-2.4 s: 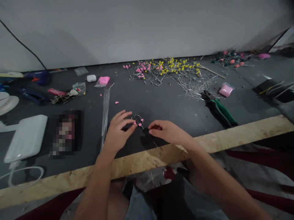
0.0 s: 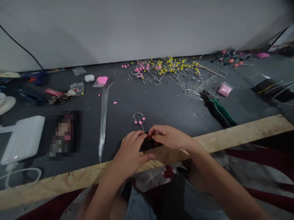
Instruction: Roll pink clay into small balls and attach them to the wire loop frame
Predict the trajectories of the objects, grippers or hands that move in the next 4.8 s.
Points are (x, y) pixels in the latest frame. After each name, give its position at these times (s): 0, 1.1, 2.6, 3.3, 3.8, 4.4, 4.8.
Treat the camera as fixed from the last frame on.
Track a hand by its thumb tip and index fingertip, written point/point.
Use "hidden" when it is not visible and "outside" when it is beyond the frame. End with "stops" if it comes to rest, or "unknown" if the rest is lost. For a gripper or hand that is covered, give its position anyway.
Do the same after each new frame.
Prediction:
wire loop frame with pink clay balls: (141, 123) (144, 111) (142, 107) stops
small pink clay lump: (115, 103) (115, 103) (138, 114) (152, 122) (150, 123) hidden hidden
thin pink clay piece: hidden hidden hidden hidden hidden (150, 124) (152, 117)
left hand: (155, 156)/(150, 138) (145, 139)/(148, 131) (137, 115)/(133, 107) (149, 126)/(152, 122) (149, 128)/(151, 125) (139, 123)/(141, 121) (129, 117)/(132, 114)
right hand: (155, 137)/(149, 138) (149, 125)/(144, 117) (152, 121)/(150, 120) (151, 123)/(150, 126) (150, 125)/(149, 128) (151, 121)/(151, 123) (153, 118)/(151, 116)

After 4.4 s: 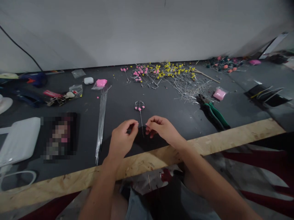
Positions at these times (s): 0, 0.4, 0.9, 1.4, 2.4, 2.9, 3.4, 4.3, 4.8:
small pink clay lump: hidden hidden hidden (146, 126) (144, 125) (143, 124) hidden hidden (115, 115)
thin pink clay piece: (147, 127) (150, 120) (151, 122) (148, 123) (143, 125) hidden hidden (149, 121) (151, 121)
left hand: (137, 125)/(138, 124) (127, 120)/(130, 116) (132, 121)/(132, 120) (144, 129)/(148, 126) (138, 124)/(138, 123) (143, 127)/(145, 124) (144, 128)/(147, 128) (130, 120)/(129, 118) (119, 117)/(117, 111)
right hand: (148, 124)/(148, 126) (150, 121)/(148, 119) (151, 122)/(150, 122) (145, 127)/(148, 123) (144, 125)/(145, 124) (145, 126)/(146, 125) (145, 126)/(149, 126) (150, 121)/(149, 120) (151, 121)/(150, 120)

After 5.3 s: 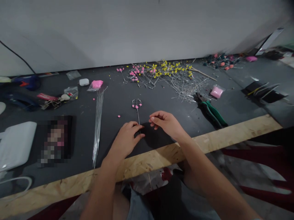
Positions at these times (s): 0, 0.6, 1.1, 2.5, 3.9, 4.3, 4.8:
wire loop frame with pink clay balls: (137, 109) (130, 99) stops
small pink clay lump: (119, 116) (119, 116) (110, 114) stops
left hand: (143, 135)/(144, 128) (120, 118)/(119, 115) (111, 117)/(112, 111) (142, 126)/(145, 124) (157, 127)/(161, 121) (157, 134)/(154, 113) (140, 131)/(143, 114)
right hand: (151, 119)/(150, 118) (152, 120)/(151, 119) (153, 121)/(153, 119) (144, 120)/(141, 117) (159, 109)/(158, 111) (160, 114)/(146, 106) (154, 118)/(147, 105)

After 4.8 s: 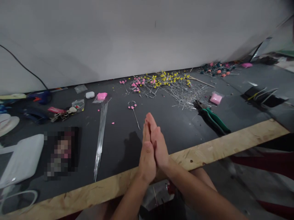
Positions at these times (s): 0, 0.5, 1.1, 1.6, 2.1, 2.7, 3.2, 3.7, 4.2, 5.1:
thin pink clay piece: hidden hidden hidden hidden hidden (136, 137) hidden hidden hidden (125, 134)
left hand: (144, 141)/(145, 124) (139, 141)/(149, 124) (132, 134)/(148, 120) (135, 127)/(145, 123) (130, 125)/(143, 121) (129, 130)/(135, 124) (137, 135)/(139, 132) (123, 131)/(124, 128) (135, 144)/(127, 134) (126, 133)/(128, 127)
right hand: (156, 128)/(149, 115) (154, 128)/(148, 113) (144, 127)/(143, 111) (155, 119)/(148, 115) (143, 140)/(143, 130) (138, 142)/(137, 141) (144, 133)/(143, 136) (146, 136)/(146, 135) (146, 137)/(145, 136) (146, 139)/(145, 139)

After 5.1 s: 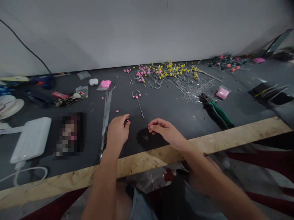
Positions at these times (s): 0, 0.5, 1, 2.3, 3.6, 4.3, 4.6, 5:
thin pink clay piece: (129, 122) hidden hidden (128, 115) (126, 121) stops
left hand: (129, 121)/(131, 115) (126, 121)/(128, 119) (128, 119)/(131, 118) (135, 123)/(127, 114) (129, 128)/(123, 120) stops

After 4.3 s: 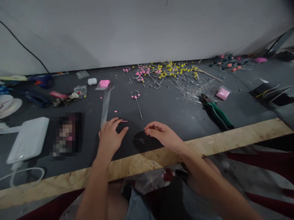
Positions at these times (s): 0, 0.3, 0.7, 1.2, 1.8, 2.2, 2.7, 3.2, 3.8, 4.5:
left hand: (126, 127)/(123, 121) (126, 128)/(125, 121) (126, 128)/(124, 121) (124, 124)/(124, 119) (128, 120)/(129, 119) (127, 122)/(128, 118) (129, 126)/(128, 120) (128, 125)/(125, 116) (128, 125)/(127, 117) (129, 126)/(128, 117)

